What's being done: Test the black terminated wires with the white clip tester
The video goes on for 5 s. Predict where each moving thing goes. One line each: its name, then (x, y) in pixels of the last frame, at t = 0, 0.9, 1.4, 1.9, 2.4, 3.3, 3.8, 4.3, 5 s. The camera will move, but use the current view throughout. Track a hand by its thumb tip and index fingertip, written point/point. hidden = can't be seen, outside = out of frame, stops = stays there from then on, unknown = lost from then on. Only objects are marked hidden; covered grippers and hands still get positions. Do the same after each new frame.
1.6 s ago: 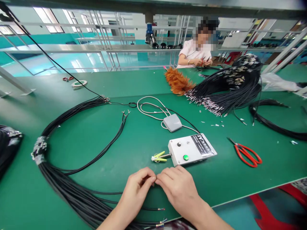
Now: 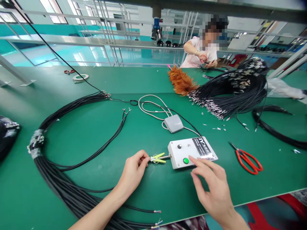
black wire with stripped end: (102, 190) (103, 146) hidden hidden hidden hidden hidden hidden hidden
black wire with stripped end: hidden hidden (111, 204) (106, 194) (109, 194) (107, 196) (113, 191) (111, 188) (128, 174)
left hand: (150, 157)/(150, 163) (107, 116)/(105, 115) (145, 206)/(150, 210) (151, 191)/(151, 198) (153, 185)/(148, 194) (155, 179)/(154, 178) unknown
right hand: (195, 170)/(191, 171) (186, 190)/(180, 190) (176, 195)/(171, 192) (163, 187)/(161, 188) (159, 183)/(158, 184) (151, 178)/(151, 184) (158, 177)/(156, 182) (155, 176)/(159, 179) (160, 158)/(161, 160)

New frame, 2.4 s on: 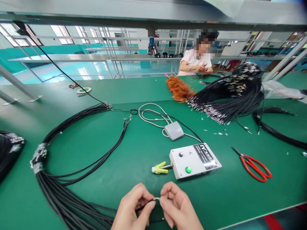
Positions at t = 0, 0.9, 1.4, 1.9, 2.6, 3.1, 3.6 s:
black wire with stripped end: (109, 210) (108, 210) (113, 204) (111, 199) (128, 186) (128, 186) (128, 189)
left hand: (155, 199)/(151, 209) (157, 192)/(156, 190) unknown
right hand: (161, 196)/(161, 197) (152, 190)/(153, 197) (160, 189)/(159, 195) (157, 187)/(161, 191) (162, 168)/(164, 170) (163, 171)/(163, 169) (190, 171)/(186, 170)

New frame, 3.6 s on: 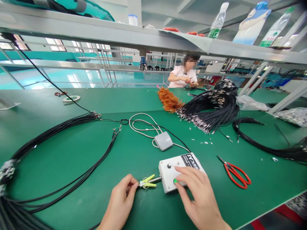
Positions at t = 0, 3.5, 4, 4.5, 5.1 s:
black wire with stripped end: (113, 211) (100, 152) stops
black wire with stripped end: hidden hidden hidden (128, 197) (126, 191)

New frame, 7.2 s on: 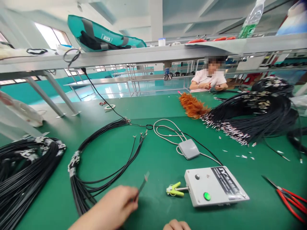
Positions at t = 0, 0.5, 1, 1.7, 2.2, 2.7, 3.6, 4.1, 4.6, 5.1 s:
black wire with stripped end: hidden (118, 210) (131, 215) (131, 223) (133, 223) (132, 224) (127, 223) (160, 215) (132, 223) (121, 227)
left hand: (134, 201)/(132, 207) (157, 203)/(161, 186) (177, 224)/outside (177, 221)/outside (177, 213)/(178, 218) (172, 214)/(173, 226) (169, 209)/(172, 211) unknown

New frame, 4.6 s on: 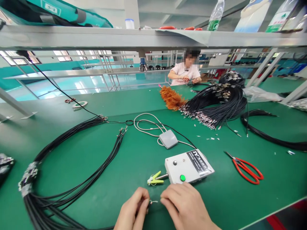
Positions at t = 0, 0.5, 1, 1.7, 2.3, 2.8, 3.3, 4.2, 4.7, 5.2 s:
black wire with stripped end: (108, 227) outside outside outside (100, 227) (105, 219) (110, 152) stops
black wire with stripped end: hidden hidden hidden hidden hidden hidden hidden outside (104, 220) (103, 222)
left hand: (148, 197)/(148, 210) (144, 189)/(145, 200) (143, 179)/(143, 188) (145, 177)/(144, 187) (142, 179)/(142, 189) (136, 197)/(134, 194) (107, 171)/(107, 161) outside (152, 220)/(156, 228) (151, 218)/outside
right hand: (164, 197)/(162, 204) (157, 185)/(158, 185) (160, 177)/(160, 181) (158, 183)/(159, 177) (188, 193)/(184, 193) unknown

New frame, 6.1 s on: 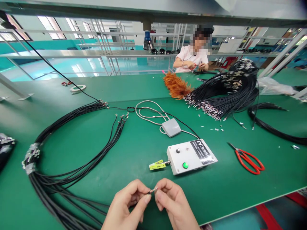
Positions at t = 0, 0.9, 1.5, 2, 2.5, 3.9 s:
black wire with stripped end: (102, 204) (101, 204) (105, 204) (106, 208) (104, 217) (103, 207)
left hand: (153, 193)/(151, 202) (145, 188)/(147, 181) (152, 187)/(149, 193) (152, 189)/(153, 193) (150, 183)/(150, 193) (149, 165)/(148, 172)
right hand: (156, 192)/(154, 195) (150, 187)/(146, 188) (152, 189)/(152, 197) (153, 190)/(153, 199) (163, 187)/(159, 186) (160, 165)/(161, 166)

